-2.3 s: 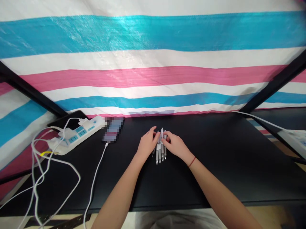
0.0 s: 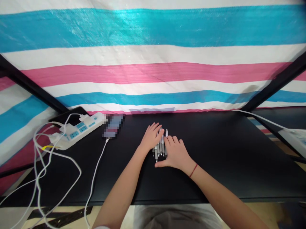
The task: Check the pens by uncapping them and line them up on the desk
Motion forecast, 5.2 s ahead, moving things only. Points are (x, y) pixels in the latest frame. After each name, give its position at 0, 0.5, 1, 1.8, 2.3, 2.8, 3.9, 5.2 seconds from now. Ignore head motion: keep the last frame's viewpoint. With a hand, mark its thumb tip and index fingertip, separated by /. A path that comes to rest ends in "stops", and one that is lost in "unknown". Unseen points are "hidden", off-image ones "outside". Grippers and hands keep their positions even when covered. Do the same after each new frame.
white pen with grey grip: (166, 144) (166, 142) (169, 143) (176, 139) (172, 130) stops
left hand: (163, 131)/(162, 126) (164, 134)/(163, 127) (163, 134)/(163, 127) (168, 135)/(169, 133) (167, 134)/(169, 131) (165, 135)/(165, 135) (165, 134)/(164, 135) (167, 135)/(168, 133)
right hand: (156, 165)/(164, 141) (159, 160)/(163, 140) (162, 149)/(167, 139) (175, 136)/(175, 138) (179, 127)/(178, 133) (182, 129)/(178, 128) (181, 127)/(179, 130) (183, 126)/(185, 135)

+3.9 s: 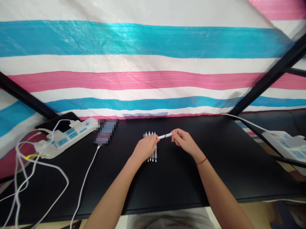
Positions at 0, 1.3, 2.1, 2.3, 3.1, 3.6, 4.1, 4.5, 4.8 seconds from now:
white pen with grey grip: (164, 137) (165, 137) (163, 137) (163, 135) (163, 134) (162, 134) (162, 134) (164, 133) (167, 131)
left hand: (158, 139)/(157, 140) (160, 140)/(161, 138) (159, 141)/(160, 132) (154, 137)/(156, 134) (154, 136)/(156, 133) (154, 136)/(155, 133) (154, 136)/(155, 134) (153, 135)/(155, 133) (152, 134)/(153, 132)
right hand: (173, 132)/(171, 135) (175, 131)/(177, 139) (174, 132)/(174, 137) (175, 131)/(175, 135) (176, 129)/(175, 136) (174, 132)/(174, 138) (174, 132)/(174, 135) (174, 135)/(174, 132) (177, 131)/(176, 129)

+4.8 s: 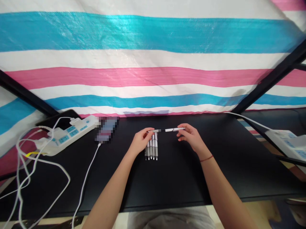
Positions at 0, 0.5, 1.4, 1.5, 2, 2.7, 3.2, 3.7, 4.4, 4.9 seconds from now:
right hand: (179, 130)/(178, 128) (186, 126)/(186, 124) (185, 126)/(185, 126) (184, 127)/(184, 126) (178, 129)/(177, 128) (178, 131)/(177, 129) (180, 126)/(178, 135) (176, 132)/(175, 129) (175, 134)/(175, 131) (176, 132)/(174, 136)

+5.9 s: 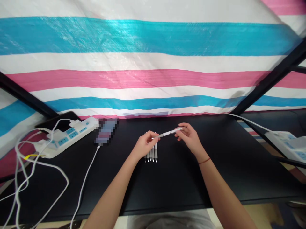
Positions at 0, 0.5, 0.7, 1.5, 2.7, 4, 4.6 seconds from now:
white pen with grey grip: (167, 133) (173, 143) (172, 143) (173, 144) (173, 146) (173, 143) (162, 129)
left hand: (159, 139)/(159, 137) (175, 151)/(174, 149) (176, 150)/(174, 149) (175, 148)/(173, 149) (176, 149)/(173, 151) (176, 149)/(173, 151) (163, 139)/(161, 137)
right hand: (178, 131)/(179, 126) (173, 135)/(176, 127) (173, 135)/(175, 127) (173, 135)/(174, 127) (172, 135)/(174, 128) (172, 135)/(174, 125) (167, 139)/(166, 140)

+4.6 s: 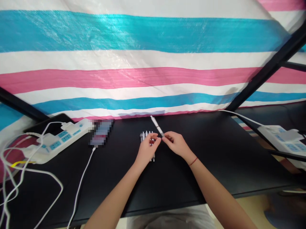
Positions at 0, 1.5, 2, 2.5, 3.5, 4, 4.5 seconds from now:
white pen with grey grip: (159, 128) (170, 126) (169, 123) stops
white pen with grey grip: (153, 146) (155, 146) (162, 138) (158, 135) stops
left hand: (160, 139)/(158, 136) (156, 144)/(152, 144) (160, 142)/(160, 141) (155, 138)/(156, 138) (152, 137)/(154, 134) (147, 138)/(151, 136) (147, 137)/(148, 135)
right hand: (164, 138)/(163, 139) (174, 129)/(175, 133) (168, 130)/(168, 132) (168, 130)/(170, 135) (171, 129)/(169, 131) (169, 130)/(168, 135) (169, 133)/(168, 131)

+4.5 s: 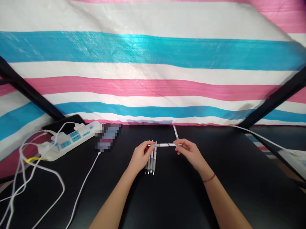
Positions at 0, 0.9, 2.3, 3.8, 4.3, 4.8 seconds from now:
white pen with grey grip: (164, 145) (164, 145) (165, 143) (172, 142) (165, 145) (164, 144)
right hand: (177, 145)/(175, 143) (176, 143)/(174, 145) (178, 145)/(177, 143) (186, 141)/(184, 140) (178, 145)/(177, 142) (179, 143)/(177, 142)

